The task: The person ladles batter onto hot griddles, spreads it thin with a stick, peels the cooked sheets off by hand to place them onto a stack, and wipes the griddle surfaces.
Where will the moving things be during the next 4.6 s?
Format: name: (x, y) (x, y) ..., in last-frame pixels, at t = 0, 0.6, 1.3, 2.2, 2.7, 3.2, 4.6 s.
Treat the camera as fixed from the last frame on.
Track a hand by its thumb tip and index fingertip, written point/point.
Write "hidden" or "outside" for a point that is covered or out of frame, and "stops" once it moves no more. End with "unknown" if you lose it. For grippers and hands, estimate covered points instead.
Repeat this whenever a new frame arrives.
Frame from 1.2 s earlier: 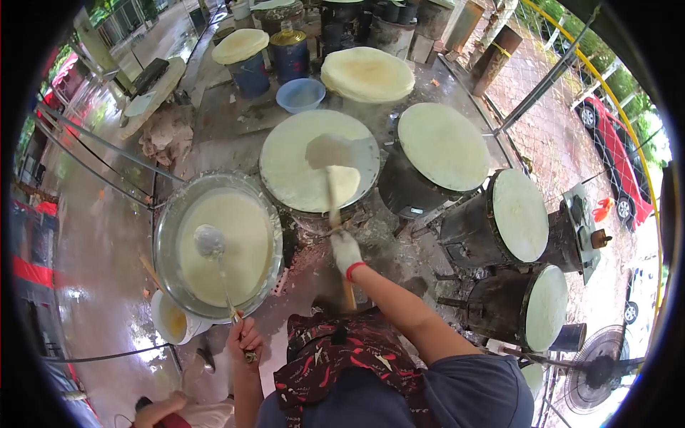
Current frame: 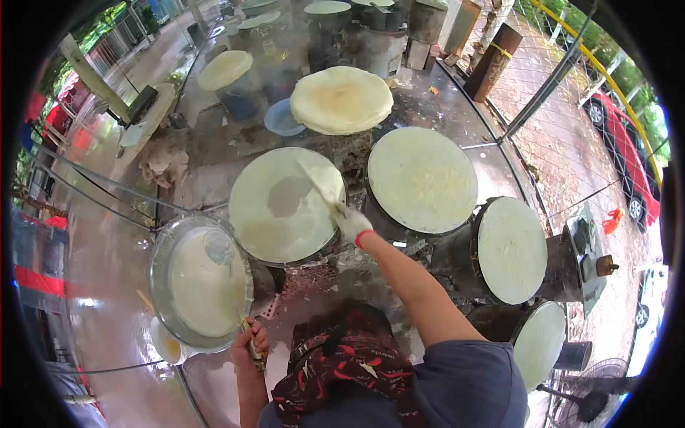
long-handled metal ladle: (229, 280) (228, 270) (266, 282) (316, 304) (347, 316) (470, 399) outside
flat wooden spreading stick: (332, 207) (332, 230) (332, 215) (333, 279) (335, 330) (433, 420) outside
left hand: (247, 330)/(248, 321) (237, 323)/(239, 313) (279, 322)/(281, 318) (243, 304)/(241, 313) (325, 334)/(327, 346) (447, 408)/(442, 412) outside
right hand: (336, 212)/(336, 204) (331, 236)/(333, 230) (339, 216)/(334, 213) (325, 261)/(323, 249) (358, 361)/(363, 340) outside outside

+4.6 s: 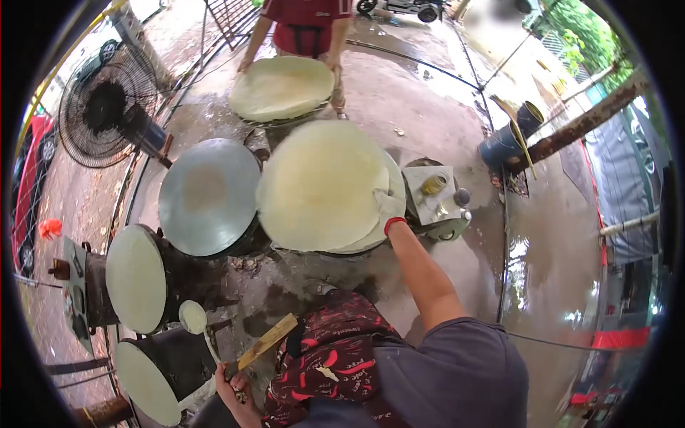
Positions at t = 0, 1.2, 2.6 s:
long-handled metal ladle: (208, 340) (226, 363) (243, 397)
flat wooden spreading stick: (240, 364) (261, 379) (286, 418)
thin round pale crepe: (322, 186) (316, 116) (226, 119)
thin round pale crepe: (372, 219) (319, 125) (226, 119)
left hand: (216, 366)/(223, 366) (239, 385)/(247, 385) (278, 398)/(281, 392)
right hand: (375, 189)/(376, 190) (360, 82)/(356, 76) (292, 391)/(269, 400)

